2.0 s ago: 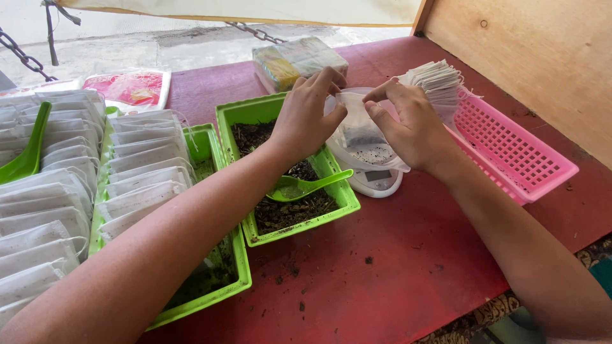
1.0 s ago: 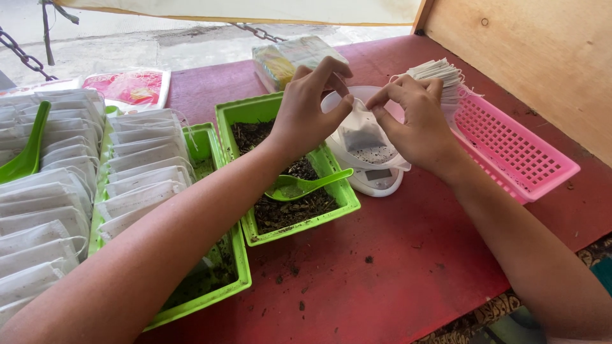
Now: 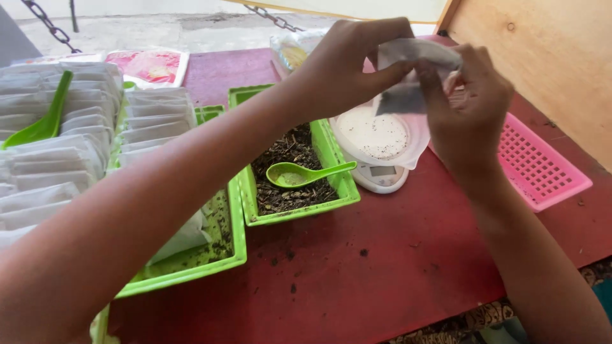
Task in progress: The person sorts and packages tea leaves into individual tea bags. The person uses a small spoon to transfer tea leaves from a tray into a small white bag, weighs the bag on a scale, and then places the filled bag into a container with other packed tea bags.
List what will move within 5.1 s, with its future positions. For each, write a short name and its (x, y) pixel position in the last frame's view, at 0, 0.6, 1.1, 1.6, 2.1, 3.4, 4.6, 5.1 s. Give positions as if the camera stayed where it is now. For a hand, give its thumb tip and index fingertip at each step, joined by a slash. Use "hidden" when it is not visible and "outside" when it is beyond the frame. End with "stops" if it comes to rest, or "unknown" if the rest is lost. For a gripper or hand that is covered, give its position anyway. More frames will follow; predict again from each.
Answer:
white tea bag: (409, 78) (248, 185) (144, 243) (157, 243) (176, 258) stops
white tea bag: hidden hidden hidden hidden hidden (478, 76) (270, 140) (273, 160)
left hand: (412, 65)/(403, 62) (229, 191)/(242, 159) (144, 248)/(141, 225) (153, 252)/(166, 226) (204, 133)/(193, 144) (503, 70)/(480, 41) (263, 133)/(260, 131) (263, 150)/(267, 152)
right hand: (419, 58)/(427, 49) (276, 175)/(278, 158) (173, 234)/(167, 228) (174, 216)/(169, 202) (478, 30)/(483, 41) (503, 63)/(489, 55) (313, 148)/(303, 141) (302, 164)/(295, 152)

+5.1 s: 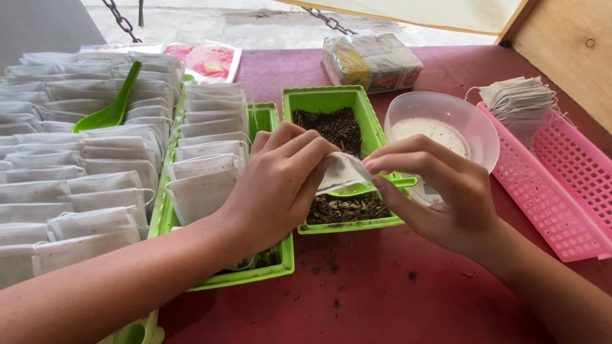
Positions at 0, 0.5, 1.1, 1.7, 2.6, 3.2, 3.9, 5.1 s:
white tea bag: (341, 173) (343, 159) (347, 167) (349, 168) (347, 165) (349, 170) (348, 169) (331, 151)
left hand: (331, 161)/(334, 162) (335, 165)/(344, 129) (357, 188)/(345, 189) (350, 180)/(340, 185) (345, 200)/(360, 128) (343, 204)/(363, 128) (335, 190)/(357, 145) (323, 175)/(329, 129)
right hand: (374, 181)/(370, 169) (379, 168)/(395, 162) (366, 194)/(373, 179) (374, 171)/(360, 170) (382, 172)/(362, 168) (369, 185)/(365, 173) (372, 168)/(368, 170) (386, 170)/(393, 152)

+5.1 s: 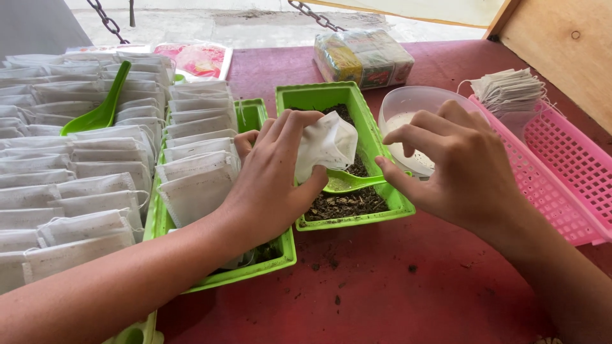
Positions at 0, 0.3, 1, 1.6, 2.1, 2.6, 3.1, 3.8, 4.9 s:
white tea bag: (326, 146) (329, 152) (333, 158) (324, 139) (314, 130) (313, 145) stops
green plastic spoon: (356, 182) (356, 182) (356, 182) (353, 164) (342, 146) (344, 129) (343, 147) (345, 155) (356, 178)
left hand: (319, 171)/(322, 124) (320, 177)/(326, 136) (322, 181)/(326, 148) (315, 165)/(322, 101) (302, 157)/(312, 106) (301, 167)/(312, 128) (324, 178)/(313, 130) (319, 176)/(313, 125) (317, 177)/(315, 126)
right hand: (381, 164)/(387, 146) (375, 173)/(388, 168) (371, 168)/(372, 147) (384, 166)/(377, 147) (383, 140)/(383, 137) (377, 144)/(373, 138) (368, 159)/(358, 150) (374, 161)/(361, 155) (385, 155)/(375, 163)

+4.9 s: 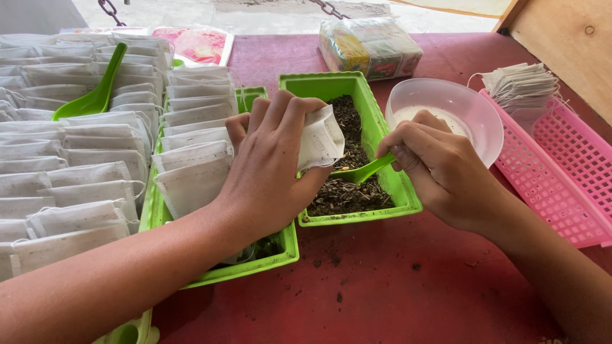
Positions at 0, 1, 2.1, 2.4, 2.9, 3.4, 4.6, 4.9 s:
white tea bag: (319, 140) (320, 139) (320, 139) (320, 138) (320, 144) (323, 158) (322, 153) (315, 138)
green plastic spoon: (361, 173) (364, 179) (361, 168) (372, 147) (396, 125) (379, 143) (364, 136) (398, 90)
left hand: (321, 170)/(320, 117) (321, 173)/(321, 118) (326, 170)/(320, 118) (324, 170)/(319, 117) (327, 170)/(320, 124) (334, 184)/(330, 138) (338, 182)/(338, 138) (337, 149)/(330, 132)
right hand: (394, 149)/(382, 157) (392, 152)/(385, 164) (395, 139)/(383, 145) (416, 118)/(400, 124) (456, 93)/(435, 103) (430, 112)/(410, 122) (407, 151)/(427, 165) (434, 123)/(460, 149)

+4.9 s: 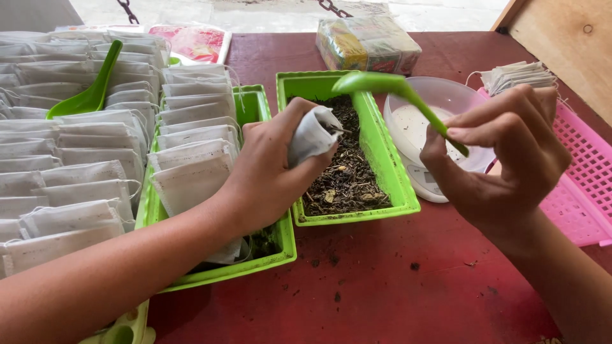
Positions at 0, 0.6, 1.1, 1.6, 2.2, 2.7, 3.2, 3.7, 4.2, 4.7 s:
white tea bag: (313, 137) (306, 163) (354, 149) (371, 132) (377, 137) (372, 142) (367, 132) (359, 133) (375, 114) (384, 116)
green plastic spoon: (397, 88) (383, 170) stops
left hand: (335, 147)/(328, 130) (303, 142)/(362, 109) (336, 163)/(356, 80) (352, 173)/(339, 173) (347, 163)/(335, 157) (348, 164)/(330, 157) (342, 158)/(325, 153) (350, 162)/(340, 144) (355, 165)/(328, 156) (355, 164)/(330, 161)
right hand: (432, 121)/(459, 147) (384, 146)/(389, 130) (378, 163)/(388, 153) (376, 159)/(387, 151) (386, 157)/(385, 128) (375, 159)/(392, 138) (398, 144)/(388, 156) (386, 152)/(393, 151) (398, 143)/(416, 143) (394, 149)/(397, 129)

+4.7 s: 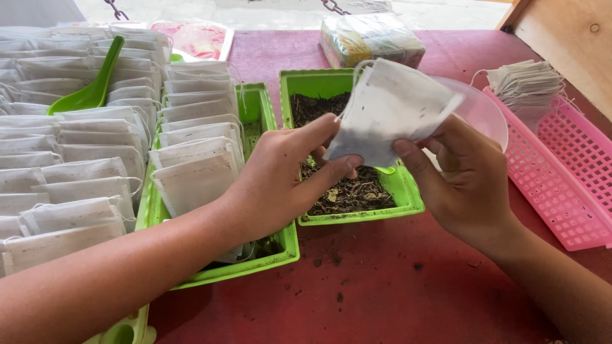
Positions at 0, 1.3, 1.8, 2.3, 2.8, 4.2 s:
white tea bag: (390, 115) (393, 120) (399, 124) (391, 126) (387, 129) (382, 144)
left hand: (360, 163)/(335, 159) (360, 166)/(331, 162) (356, 159)/(356, 149) (360, 169)/(344, 157) (356, 162)/(328, 167) (362, 165)/(332, 165)
right hand: (400, 148)/(403, 128) (373, 169)/(377, 148) (374, 170)/(380, 145) (378, 170)/(378, 146) (377, 171)/(375, 144) (382, 164)/(391, 160)

